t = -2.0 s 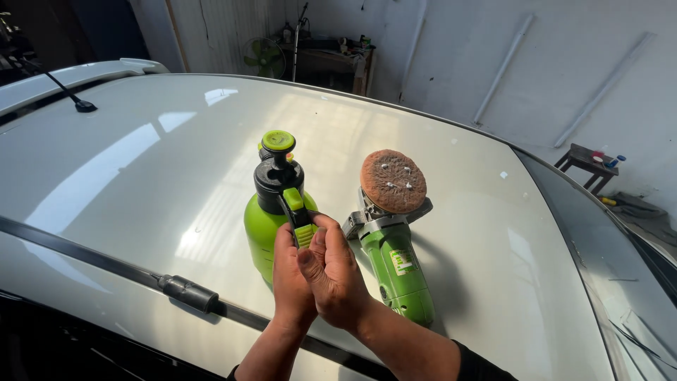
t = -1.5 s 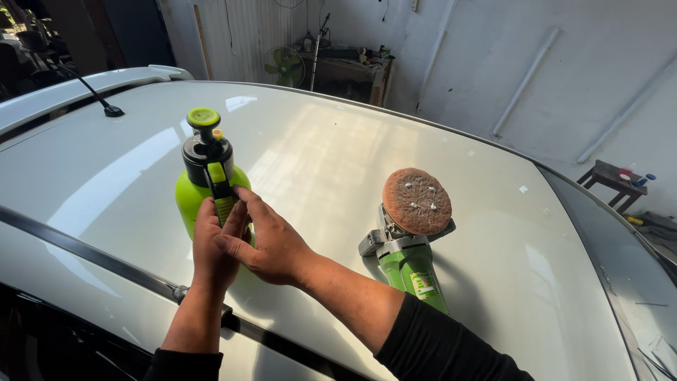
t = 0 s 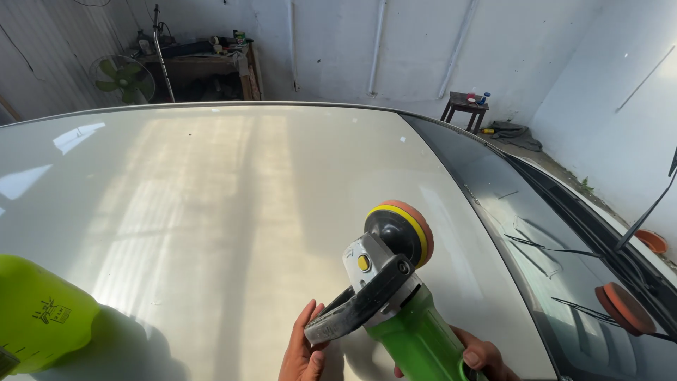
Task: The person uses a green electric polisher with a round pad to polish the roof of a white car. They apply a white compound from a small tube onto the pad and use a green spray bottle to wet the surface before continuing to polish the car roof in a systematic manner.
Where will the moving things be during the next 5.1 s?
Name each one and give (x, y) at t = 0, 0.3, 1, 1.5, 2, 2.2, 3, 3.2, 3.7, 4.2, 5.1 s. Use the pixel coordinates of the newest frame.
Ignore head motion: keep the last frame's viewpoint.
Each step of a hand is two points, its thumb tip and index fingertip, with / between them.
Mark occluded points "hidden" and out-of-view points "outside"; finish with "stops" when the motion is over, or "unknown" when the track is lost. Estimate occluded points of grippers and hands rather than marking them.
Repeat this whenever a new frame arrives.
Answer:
green electric polisher: (410, 326) (409, 306) (357, 189) (284, 193) (308, 258) (349, 259) (313, 312) (373, 320) (357, 355) (373, 365) (337, 180)
left hand: (321, 350)/(313, 306) (329, 299)/(327, 292) (294, 157)/(299, 167) (197, 188)/(211, 189) (203, 271)/(219, 258) (259, 253)/(274, 242) (201, 339)/(216, 316) (275, 327)/(284, 304) outside/(243, 358) outside/(266, 361) (266, 163)/(278, 169)
right hand: (468, 355)/(417, 327) (443, 303)/(380, 303) (385, 200)/(350, 204) (308, 216)/(288, 217) (344, 290)/(304, 265) (384, 290)/(345, 266) (363, 337)/(314, 321) (418, 352)/(366, 317) (408, 379)/(351, 340) outside/(369, 336) (364, 197)/(339, 202)

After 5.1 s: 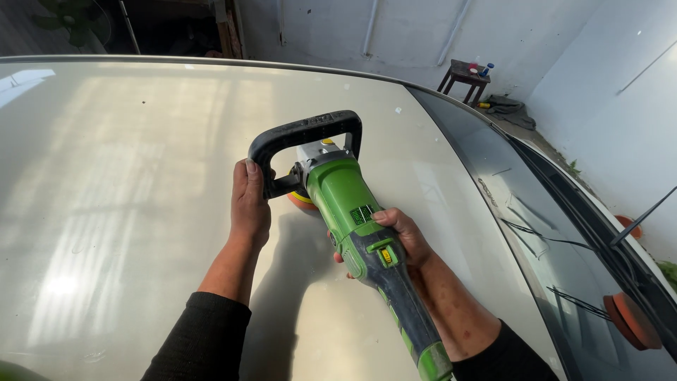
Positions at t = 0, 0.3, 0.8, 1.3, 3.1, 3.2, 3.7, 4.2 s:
green electric polisher: (343, 196) (284, 195) (226, 206) (206, 311) outside outside (382, 283) (358, 203)
left hand: (249, 160)/(266, 166) (185, 169)/(205, 173) (109, 190)/(139, 197) (70, 311)/(109, 290) outside outside/(309, 361) (275, 248)/(288, 238) (268, 173)/(281, 177)
right hand: (375, 213)/(342, 215) (316, 210)/(291, 215) (272, 218)/(245, 229) (279, 314)/(229, 292) outside outside/(423, 360) (423, 309)/(370, 279) (389, 234)/(346, 230)

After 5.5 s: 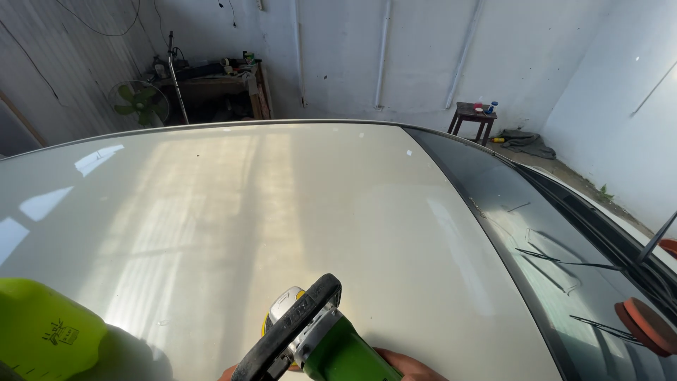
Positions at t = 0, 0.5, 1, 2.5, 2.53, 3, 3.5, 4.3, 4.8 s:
green pump spray bottle: (37, 331) (37, 331) (37, 331) (37, 331) (37, 331) (10, 333) (328, 364) (422, 342) (118, 332)

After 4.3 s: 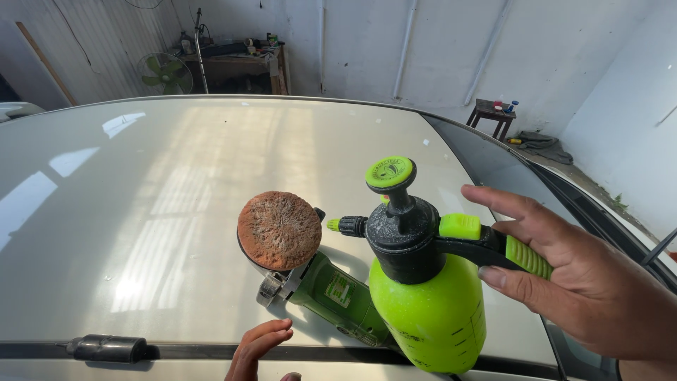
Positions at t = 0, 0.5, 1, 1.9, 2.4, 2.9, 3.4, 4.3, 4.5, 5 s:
green electric polisher: (326, 288) (326, 288) (326, 288) (316, 287) (353, 261) (347, 188) (327, 179) (342, 294) (350, 337) (389, 355)
green pump spray bottle: (423, 291) (166, 249) (54, 261) (82, 270) stops
left hand: (302, 370)/(288, 335) (168, 363)/(149, 345) (95, 304)/(20, 292) (273, 326)/(251, 292) (276, 272)/(264, 244) (293, 161)/(283, 165) (276, 154)/(270, 165) (267, 293)/(261, 287) (266, 359)/(255, 339) (311, 363)/(301, 341)
right hand: (497, 282)/(463, 198) (219, 228)/(209, 146) (55, 253)/(52, 215) (327, 339)/(345, 265) (383, 283)/(356, 262) (379, 189)/(337, 199) (352, 199)/(334, 194) (391, 323)/(344, 301) (402, 364)/(354, 321) outside/(407, 353)

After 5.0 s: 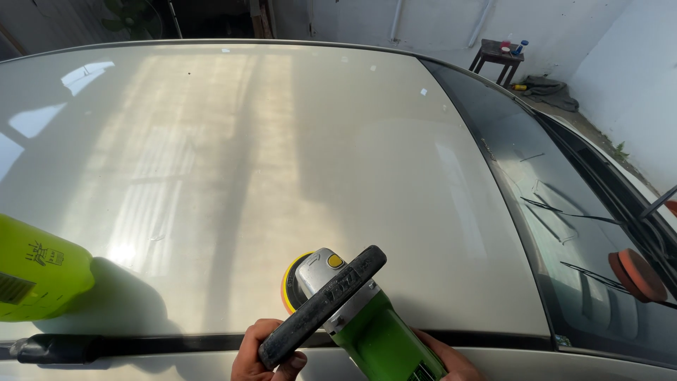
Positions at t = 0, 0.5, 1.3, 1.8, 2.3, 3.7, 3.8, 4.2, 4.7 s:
green electric polisher: (381, 339) (378, 248) (357, 147) (364, 142) (363, 143) (338, 135) (326, 133) (286, 133) (254, 131)
left hand: (297, 352)/(284, 328) (306, 237)/(298, 230) (309, 99)/(309, 119) (310, 102)/(312, 119) (310, 103)/(311, 120) (284, 100)/(285, 117) (270, 100)/(272, 117) (222, 98)/(227, 123) (181, 100)/(191, 124)
right hand: (430, 380)/(401, 326) (426, 289)/(380, 252) (384, 170)/(356, 168) (408, 215)/(374, 227) (406, 220)/(370, 222) (383, 203)/(366, 193) (373, 202)/(356, 192) (335, 198)/(321, 192) (306, 194)/(295, 188)

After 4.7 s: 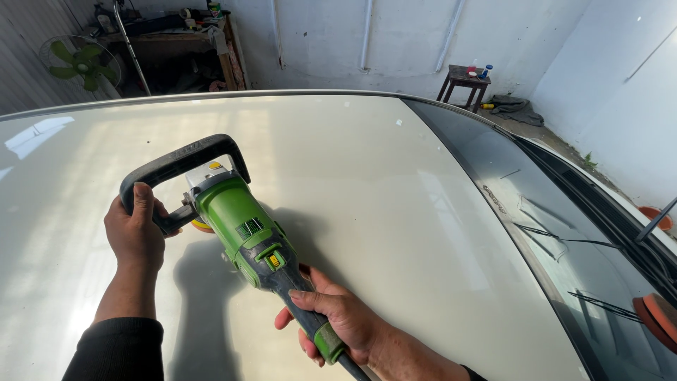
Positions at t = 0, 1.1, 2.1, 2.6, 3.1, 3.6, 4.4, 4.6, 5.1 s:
green electric polisher: (231, 211) (359, 206) (273, 221) (243, 265) (241, 350) outside outside (240, 332) (268, 229)
left hand: (137, 181)/(153, 203) (295, 164)/(296, 180) (192, 187)/(200, 206) (139, 247)/(158, 262) (101, 365)/(130, 354) outside outside (108, 352)/(134, 348) (178, 205)/(188, 222)
right hand: (300, 294)/(285, 276) (421, 298)/(395, 277) (353, 307)/(331, 287) (341, 348)/(315, 315) outside outside outside outside/(321, 376) (354, 308)/(332, 283)

